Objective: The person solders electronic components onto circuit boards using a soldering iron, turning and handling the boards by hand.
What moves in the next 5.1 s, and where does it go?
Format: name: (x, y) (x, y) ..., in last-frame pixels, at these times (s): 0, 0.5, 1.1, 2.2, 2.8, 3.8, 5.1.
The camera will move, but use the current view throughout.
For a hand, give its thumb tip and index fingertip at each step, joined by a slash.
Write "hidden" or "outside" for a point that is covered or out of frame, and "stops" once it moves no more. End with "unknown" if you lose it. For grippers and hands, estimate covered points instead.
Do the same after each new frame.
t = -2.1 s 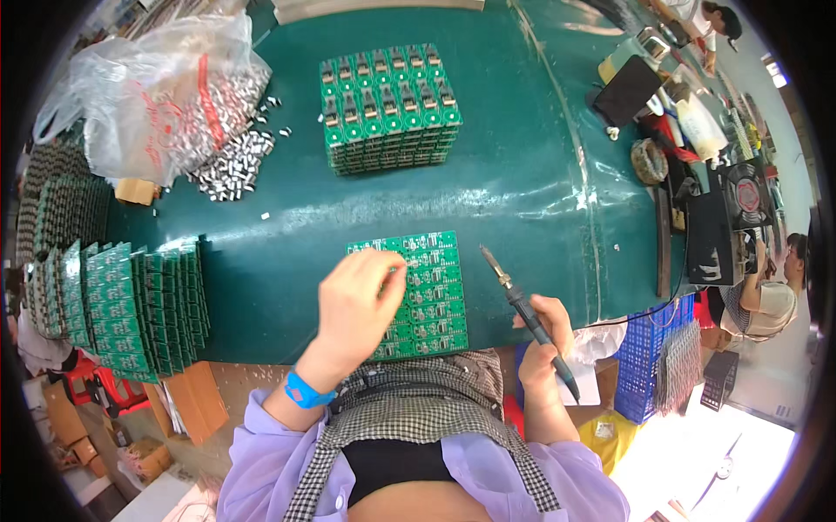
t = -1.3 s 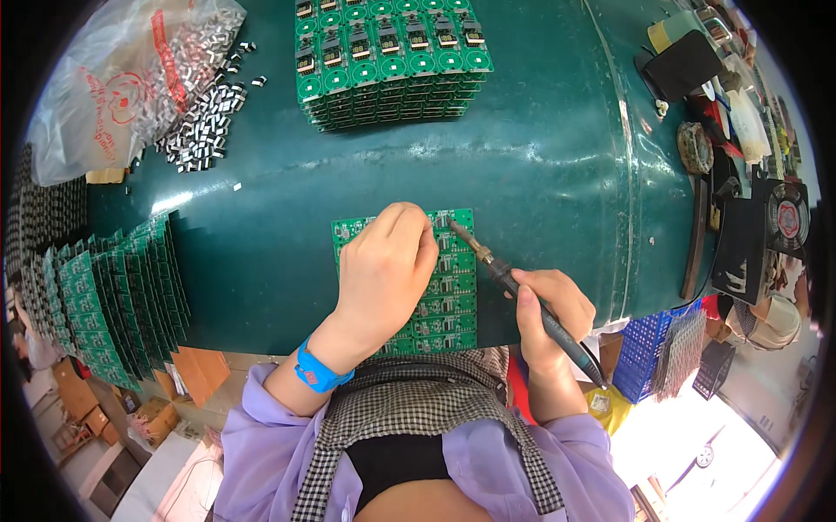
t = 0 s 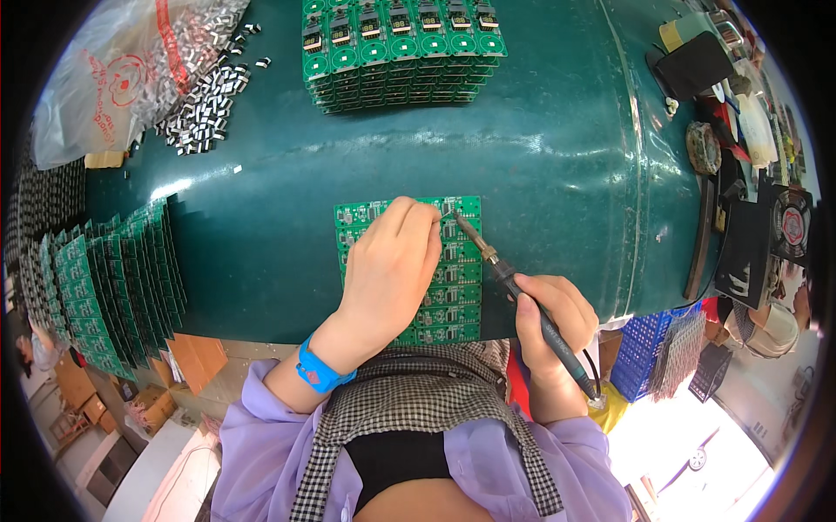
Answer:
soldering iron: (515, 287) (518, 300) (513, 304) (529, 315) (513, 320) (506, 346) (500, 372)
thin solder wire: (445, 214) (446, 228) (451, 231) (444, 254) (450, 256) (451, 279) (451, 309)
left hand: (429, 229)/(430, 220) (432, 245)/(433, 234) (438, 246)/(439, 236) (435, 277)/(433, 265) (437, 265)/(439, 255) (439, 286)/(440, 280) (438, 318)/(441, 315)
right hand: (518, 293)/(523, 277) (522, 308)/(526, 292) (516, 314)/(521, 299) (538, 324)/(542, 305) (522, 328)/(523, 313) (517, 350)/(518, 338) (510, 376)/(510, 367)

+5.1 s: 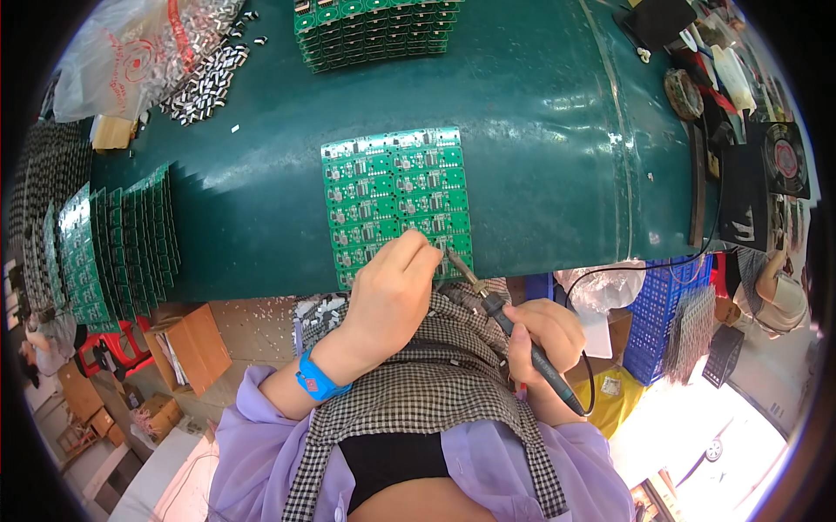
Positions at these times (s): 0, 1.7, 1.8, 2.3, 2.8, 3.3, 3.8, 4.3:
soldering iron: (502, 316) (539, 311) (547, 281) (441, 211) (433, 209) (438, 234) (434, 247) (435, 260)
thin solder wire: (443, 251) hidden hidden (361, 155) (368, 155) (368, 172) (377, 181) (374, 193)
left hand: (431, 262)/(433, 257) (141, 204)/(134, 199) (223, 160)/(213, 153) (349, 168)/(345, 162) (357, 168)/(354, 161) (357, 182)/(353, 175) (363, 191)/(357, 186) (364, 203)/(363, 196)
right hand: (513, 321)/(512, 308) (533, 321)/(547, 299) (541, 309)/(557, 281) (455, 218)/(452, 197) (442, 215)/(439, 194) (452, 241)/(447, 220) (448, 254)/(442, 233) (448, 265)/(441, 248)

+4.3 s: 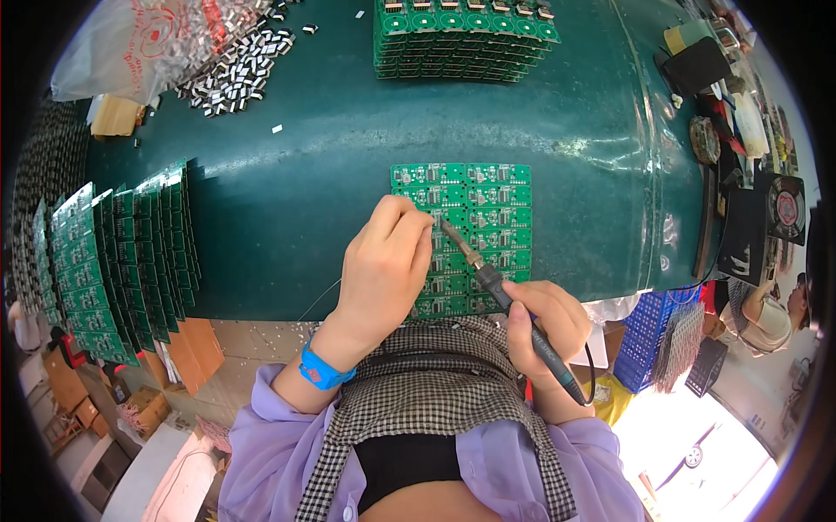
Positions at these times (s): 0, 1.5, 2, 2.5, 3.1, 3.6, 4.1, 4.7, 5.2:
soldering iron: (502, 295) (505, 330) (495, 330) (499, 342) (494, 351) (497, 368) (490, 369) (542, 305) outside
green circuit board panel: (465, 241) (465, 241) (465, 241) (465, 241) (465, 241) (465, 241) (465, 241) (439, 209) (65, 265)
thin solder wire: (436, 219) (433, 265) (434, 259) (441, 271) (437, 279) (434, 298) (439, 299) hidden hidden
left hand: (424, 228)/(426, 221) (415, 271)/(416, 266) (420, 271)/(420, 266) (422, 280)/(419, 273) (424, 290)/(426, 284) (423, 306)/(423, 300) (431, 311)/(430, 305) (373, 306)/(356, 258) (74, 331)/(67, 300)
right hand: (511, 300)/(510, 285) (515, 334)/(514, 320) (507, 341)/(507, 326) (511, 350)/(512, 338) (506, 359)/(504, 344) (508, 373)/(508, 361) (500, 375)/(497, 366) (505, 280)/(524, 261) (508, 30)/(484, 1)

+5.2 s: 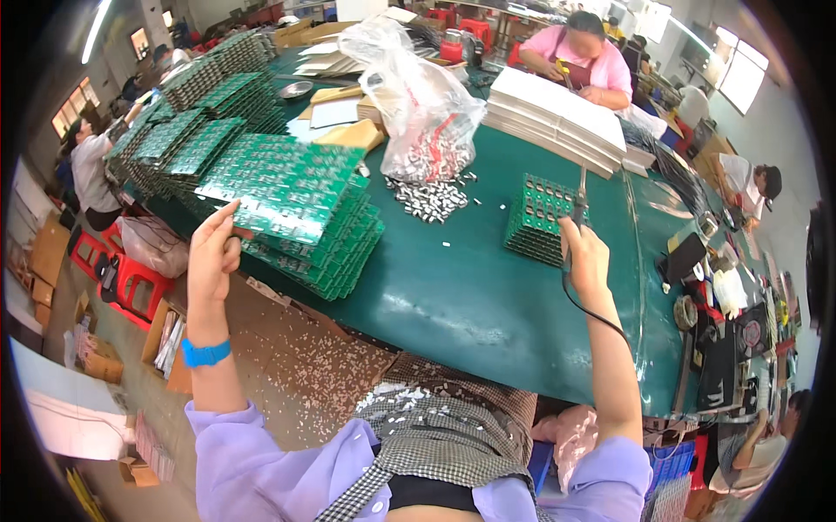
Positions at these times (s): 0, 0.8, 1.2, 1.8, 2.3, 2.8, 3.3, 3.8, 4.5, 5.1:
soldering iron: (577, 218) (573, 218) (648, 336) (584, 375) (591, 374) (581, 386) (580, 390) (582, 365) (601, 378) (601, 377)
green circuit board panel: (281, 185) (310, 211) stops
green circuit board panel: (551, 207) (561, 208) (572, 311) (525, 367) (534, 371) (519, 379) (517, 383) (518, 375) (527, 371) (525, 371)
left hand: (230, 219)/(240, 201) (232, 254)/(240, 236) (479, 327)/(490, 295) (467, 359)/(488, 347) (479, 365)/(497, 355) (481, 362)/(504, 347) (477, 362)/(506, 356) (470, 354)/(488, 344) stops
right hand: (571, 240)/(565, 223) (573, 235)/(571, 225) (616, 339)/(621, 330) (556, 385)/(564, 377) (564, 387)/(570, 377) (554, 393)/(563, 387) (551, 399)/(562, 391) (551, 383)/(564, 369) (562, 404)/(582, 390) (564, 401)/(586, 385)

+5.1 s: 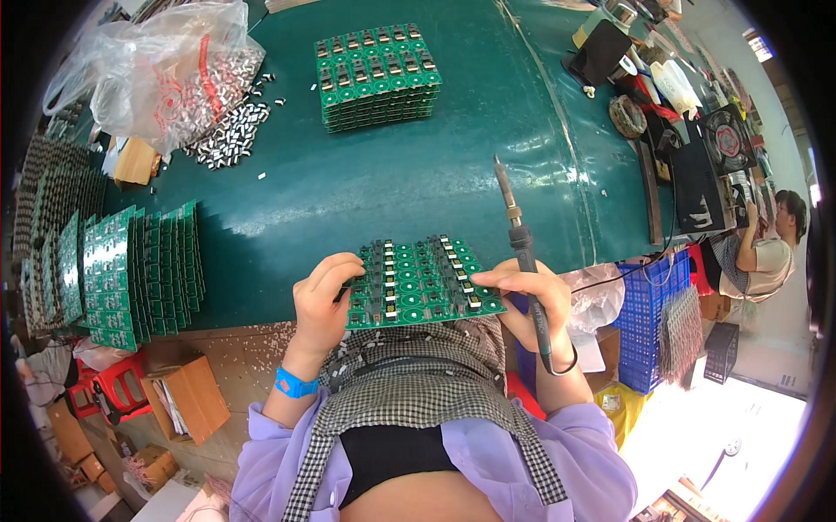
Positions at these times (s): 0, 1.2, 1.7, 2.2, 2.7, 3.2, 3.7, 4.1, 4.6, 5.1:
soldering iron: (525, 253) (501, 231) (511, 227) (501, 219) (511, 224) (493, 231) (488, 235) (495, 245) (486, 239) (492, 248)
green circuit board panel: (417, 281) (417, 286) (429, 280) (405, 243) stops
thin solder wire: hidden hidden hidden hidden (415, 188) (423, 191) (426, 193) (423, 205) (424, 197) (426, 209)
left hand: (351, 285)/(357, 271) (350, 288)/(356, 276) (354, 287)/(356, 277) (314, 258)/(313, 266) (401, 198)/(400, 191) (413, 203)/(414, 193) (417, 205)/(417, 196) (412, 216)/(415, 205) (413, 209)/(415, 199) (415, 221)/(417, 210)
right hand: (487, 298)/(502, 281) (473, 273)/(478, 251) (476, 267)/(490, 248) (466, 249)/(479, 228) (518, 240)/(519, 215) (498, 230)/(496, 220) (492, 238)/(490, 226) (503, 245)/(501, 236) (491, 242)/(491, 229) (499, 249)/(498, 241)

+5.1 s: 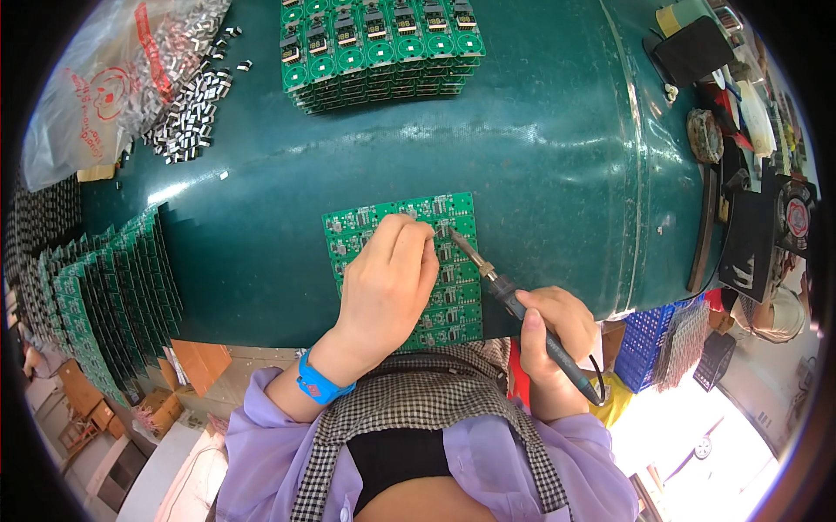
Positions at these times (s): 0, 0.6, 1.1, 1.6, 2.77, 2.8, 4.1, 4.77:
soldering iron: (515, 303) (513, 303) (516, 325) (509, 326) (508, 342) (508, 342) (514, 372) (509, 368)
thin solder wire: (439, 231) (444, 231) (439, 253) (445, 253) (447, 275) (446, 275) (443, 307) (445, 305)
left hand: (422, 243)/(426, 235) (430, 246)/(433, 236) (422, 264)/(424, 260) (430, 267)/(434, 261) (433, 286)/(435, 280) (433, 285)/(436, 280) (427, 314)/(430, 313) (434, 316)/(434, 312)
right hand: (523, 306)/(525, 296) (520, 309)/(522, 297) (527, 326)/(525, 315) (519, 329)/(518, 318) (520, 345)/(519, 335) (519, 346)/(519, 337) (525, 374)/(522, 364) (518, 371)/(517, 360)

